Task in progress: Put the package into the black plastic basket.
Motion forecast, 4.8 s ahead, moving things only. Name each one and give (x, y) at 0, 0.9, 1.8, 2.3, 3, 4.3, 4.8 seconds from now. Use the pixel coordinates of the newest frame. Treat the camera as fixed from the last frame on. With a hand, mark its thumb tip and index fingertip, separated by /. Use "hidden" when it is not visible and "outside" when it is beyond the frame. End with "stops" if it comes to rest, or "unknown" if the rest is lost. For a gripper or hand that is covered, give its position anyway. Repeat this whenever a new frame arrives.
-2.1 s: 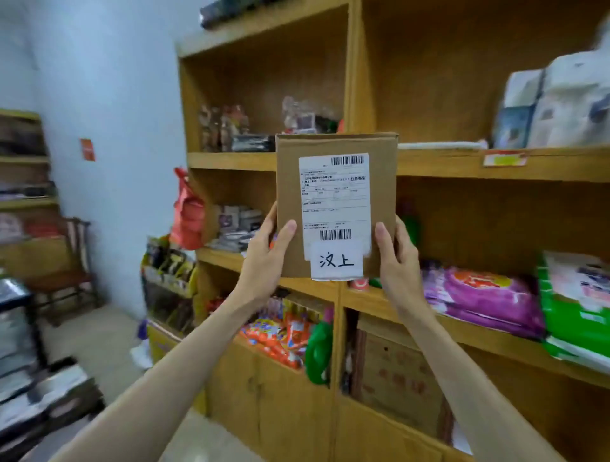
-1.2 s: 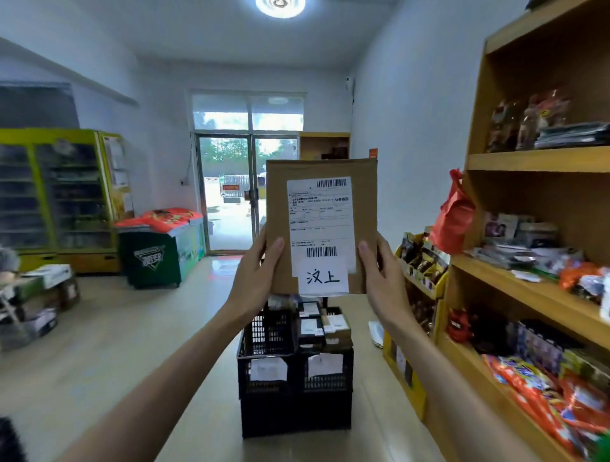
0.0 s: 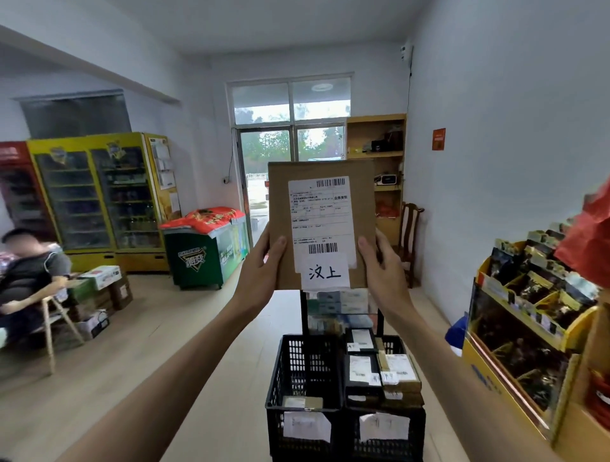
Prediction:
small rectangular cardboard package: (322, 225) (283, 220) (299, 264) (300, 313) (295, 371) (294, 383) (292, 366)
left hand: (281, 238)/(279, 221) (264, 228)/(267, 221) (285, 270)/(285, 266) (286, 319)/(284, 321) (282, 375)/(283, 376) (284, 391)/(283, 391) (284, 355)/(280, 359)
right hand: (363, 240)/(362, 224) (306, 228)/(309, 222) (313, 269)/(317, 270) (312, 317)/(316, 320) (308, 375)/(310, 376) (299, 391)/(302, 388) (302, 350)/(305, 355)

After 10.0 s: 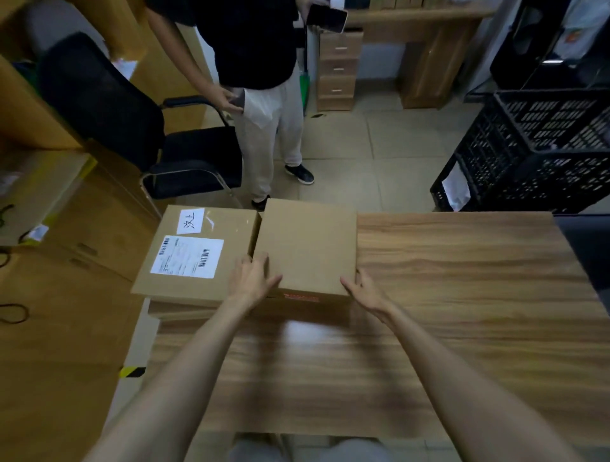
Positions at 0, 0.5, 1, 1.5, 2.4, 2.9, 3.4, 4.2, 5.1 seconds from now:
square cardboard package with red sticker: (307, 248) (317, 245) (320, 232) (321, 234) (327, 288) (330, 264) (334, 265) (329, 270) (353, 158)
left hand: (279, 275)/(263, 258) (289, 243)/(265, 230) (274, 210)/(260, 210) (282, 202)/(280, 204) (282, 253)/(264, 249) (287, 270)/(267, 284) (298, 283)/(273, 277) (294, 274)/(269, 260) (311, 205)/(297, 187)
right hand: (340, 281)/(350, 273) (364, 242)/(363, 248) (361, 206)/(374, 234) (367, 190)/(368, 214) (367, 275)/(366, 259) (373, 282)/(380, 282) (374, 284)/(376, 271) (382, 279)/(407, 270) (406, 203)/(418, 184)

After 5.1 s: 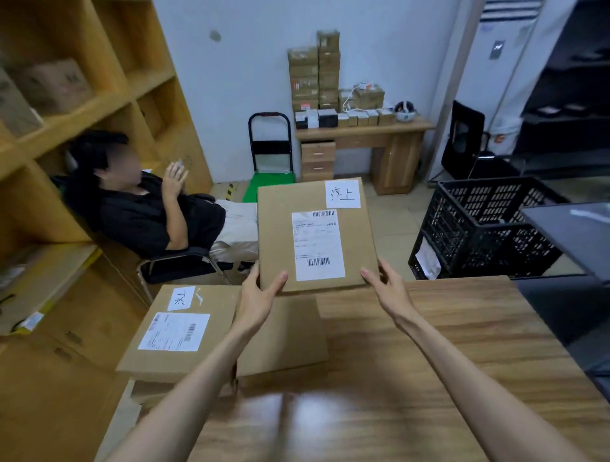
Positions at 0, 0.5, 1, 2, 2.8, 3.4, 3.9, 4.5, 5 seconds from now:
square cardboard package with red sticker: (317, 236) (331, 43) (353, 13) outside hidden hidden hidden hidden hidden
left hand: (285, 274)/(274, 261) (275, 114)/(249, 93) (287, 96)/(255, 67) (214, 76)/(166, 42) unknown
right hand: (361, 269)/(371, 254) (398, 115)/(409, 93) (423, 100)/(443, 68) (361, 91)/(380, 58) outside unknown

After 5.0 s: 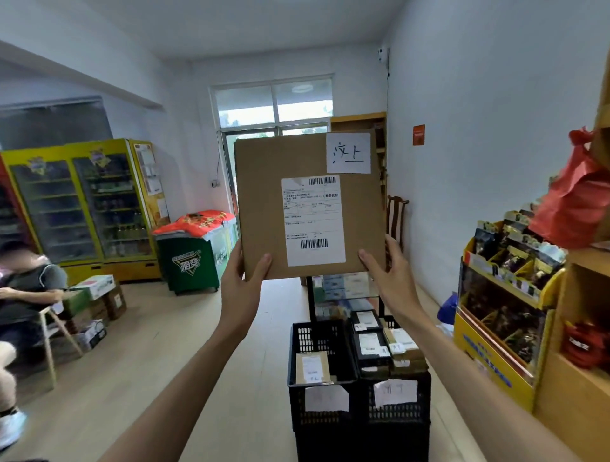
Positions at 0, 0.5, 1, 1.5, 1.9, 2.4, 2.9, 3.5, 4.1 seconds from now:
square cardboard package with red sticker: (310, 205) (309, 197) (297, 186) (305, 190) (320, 199) (327, 236) (315, 283) (312, 311) (314, 326)
left hand: (266, 253)/(248, 233) (279, 234)/(269, 223) (277, 215)/(267, 207) (287, 213)/(280, 208) (301, 215)/(293, 213) (308, 252)/(305, 251) (300, 297)/(298, 298) (298, 324)/(296, 324) (302, 338)/(298, 340)
right hand: (365, 252)/(379, 232) (346, 232)/(352, 219) (328, 208)/(337, 199) (331, 209)/(338, 203) (340, 216)/(343, 210) (344, 253)/(347, 251) (332, 298)/(336, 297) (328, 324)/(333, 321) (330, 337)/(335, 335)

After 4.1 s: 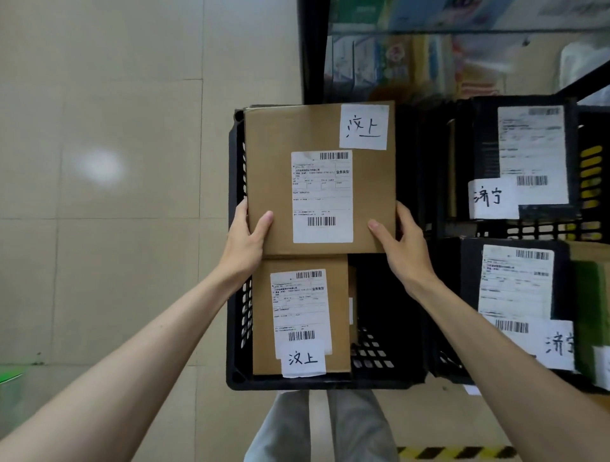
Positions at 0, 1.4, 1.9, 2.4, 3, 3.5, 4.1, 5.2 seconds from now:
square cardboard package with red sticker: (320, 179) (318, 199) (318, 201) (319, 200) (328, 203) (328, 203) hidden hidden
left hand: (269, 210)/(257, 196) (292, 221)/(274, 218) (292, 228)/(271, 214) (302, 227)/(294, 189) (300, 180)/(287, 157) unknown
right hand: (372, 221)/(387, 197) (355, 225)/(370, 212) (353, 225)/(368, 214) (335, 227)/(345, 195) (343, 176)/(351, 174) unknown

